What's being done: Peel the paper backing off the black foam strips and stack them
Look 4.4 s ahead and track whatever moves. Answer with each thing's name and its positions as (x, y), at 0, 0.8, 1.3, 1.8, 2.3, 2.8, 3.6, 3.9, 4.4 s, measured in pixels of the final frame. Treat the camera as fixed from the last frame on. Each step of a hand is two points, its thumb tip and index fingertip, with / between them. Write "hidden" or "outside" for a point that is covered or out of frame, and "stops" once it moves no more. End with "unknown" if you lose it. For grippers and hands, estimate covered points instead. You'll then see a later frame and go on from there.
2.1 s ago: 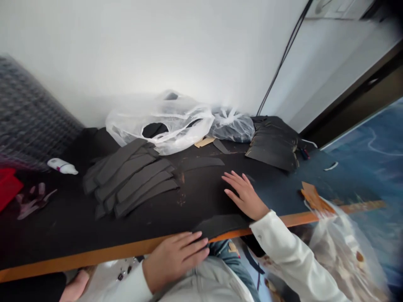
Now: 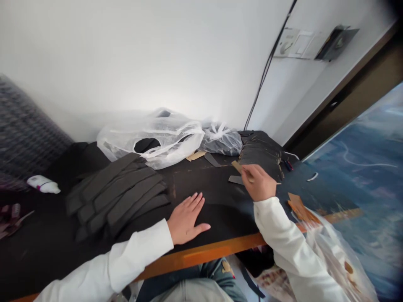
black foam strip: (196, 200) hidden hidden hidden (209, 199) stops
adhesive-backed black foam strip: (247, 172) (195, 196) (205, 193) (201, 208) (195, 228) (198, 219) (210, 202) (206, 209) (212, 210)
tan paper backing: hidden hidden (190, 208) (201, 213) (213, 220) (219, 226) hidden hidden hidden
left hand: (210, 221)/(205, 199) (192, 194)/(190, 205) (176, 204)/(176, 216) (163, 224)/(162, 231) (194, 229)/(191, 217) (183, 220)/(176, 206) (187, 209)/(178, 197) (190, 206)/(191, 205) (204, 218)/(205, 201)
right hand: (243, 171)/(240, 168) (187, 205)/(197, 209) (224, 183)/(224, 195) unknown

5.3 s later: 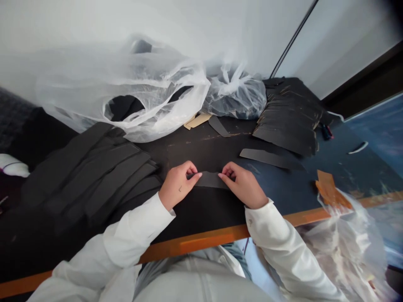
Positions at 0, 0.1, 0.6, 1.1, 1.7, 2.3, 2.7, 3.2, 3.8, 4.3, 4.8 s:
black foam strip: (210, 184) (210, 184) (210, 184) (210, 184) (210, 184) (210, 184) (210, 184) (214, 184) (223, 191) (222, 190) (209, 197)
adhesive-backed black foam strip: (210, 179) (210, 179) (210, 179) (209, 180) (208, 181) (202, 182) (201, 182) (214, 181) (222, 188) (222, 187) (210, 193)
left hand: (200, 174)/(197, 175) (200, 174)/(196, 175) (199, 174)/(196, 176) (198, 175)/(196, 177) (193, 177)/(189, 176) (186, 182)/(179, 187) (184, 185)/(177, 186) (209, 219)/(222, 190) (209, 240)/(219, 197) (209, 240)/(218, 196) (208, 239)/(216, 193)
right hand: (220, 174)/(223, 175) (220, 174)/(223, 175) (220, 173)/(222, 175) (220, 175)/(222, 176) (220, 178)/(223, 178) (219, 178)/(223, 178) (219, 178)/(223, 179) (221, 176)/(224, 174) (235, 185)/(239, 192) (235, 185)/(241, 190) (210, 204)/(212, 180)

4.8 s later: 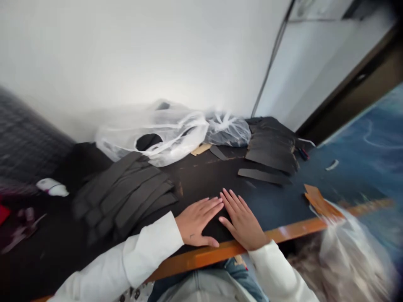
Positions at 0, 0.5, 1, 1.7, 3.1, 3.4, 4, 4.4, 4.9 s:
black foam strip: (217, 206) (205, 214) (109, 172) hidden hidden hidden hidden hidden hidden
adhesive-backed black foam strip: (217, 204) (206, 210) (111, 170) hidden hidden hidden hidden hidden hidden
pile of black foam strips: (125, 197) (125, 197) (125, 197) (134, 195) (140, 195) (140, 195) (148, 201) (145, 196) (148, 197)
large white plastic bag: (153, 134) (153, 134) (160, 136) (155, 131) (149, 124) (151, 131) stops
left hand: (221, 245)/(222, 203) (192, 221)/(200, 205) (113, 200)/(117, 185) (125, 197)/(117, 166) (153, 133)/(153, 127) (144, 182)/(149, 160) (168, 167)/(164, 167) (140, 188)/(135, 183) (153, 201)/(155, 174)
right hand: (219, 215)/(218, 194) (216, 208)/(210, 197) (166, 150)/(157, 145) (168, 112)/(171, 115) (164, 103)/(167, 107) (165, 103)/(169, 107) (162, 106)/(167, 111) stops

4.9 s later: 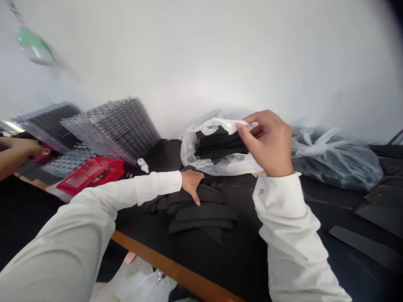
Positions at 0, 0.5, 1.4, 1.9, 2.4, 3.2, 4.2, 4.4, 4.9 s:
pile of black foam strips: (198, 206) (200, 218) (172, 193) (172, 193) (169, 194) (168, 198) (167, 212) (191, 183) hidden
large white plastic bag: (220, 144) (219, 146) (233, 140) (236, 143) (237, 144) (236, 147) (223, 155) (225, 148) (234, 142)
left hand: (199, 207)/(206, 180) (195, 242)/(208, 190) unknown
right hand: (236, 124)/(240, 129) (233, 126)/(235, 129) (238, 125)/(236, 129) (224, 142)/(226, 144) (216, 171)/(218, 177) (218, 170)/(221, 175) (227, 135)/(231, 141) (254, 112)/(252, 121) (247, 120)/(246, 127)

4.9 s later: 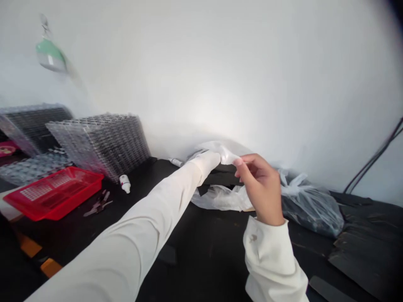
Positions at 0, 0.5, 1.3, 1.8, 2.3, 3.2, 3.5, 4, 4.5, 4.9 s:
large white plastic bag: (224, 178) (219, 181) (224, 177) (220, 175) (220, 163) (220, 194) (222, 192) (216, 190) (210, 185) (210, 184)
right hand: (235, 160)/(234, 165) (210, 179)/(213, 178) (255, 165)/(266, 155) unknown

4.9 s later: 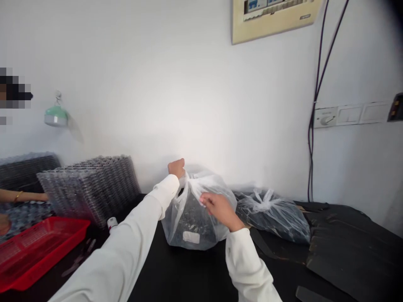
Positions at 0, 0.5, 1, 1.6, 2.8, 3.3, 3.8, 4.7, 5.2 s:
large white plastic bag: (198, 211) (195, 211) (199, 218) (197, 217) (195, 200) (193, 201) (191, 203) stops
small knotted clear plastic bag: (274, 216) (274, 216) (274, 216) (274, 216) (274, 216) (274, 216) (269, 207) (258, 188) (300, 186)
left hand: (187, 168)/(184, 164) (192, 168)/(190, 165) (199, 191)/(195, 194) (182, 172)/(179, 169) (197, 234)/(202, 220) (195, 232)/(201, 218) (195, 234)/(200, 217) (232, 205)/(225, 197) (262, 227)/(261, 222)
right hand: (199, 199)/(203, 208) (209, 187)/(206, 176) (194, 195)/(199, 176) (196, 196)/(202, 195) (207, 218)/(209, 213) (249, 213)/(251, 207) unknown

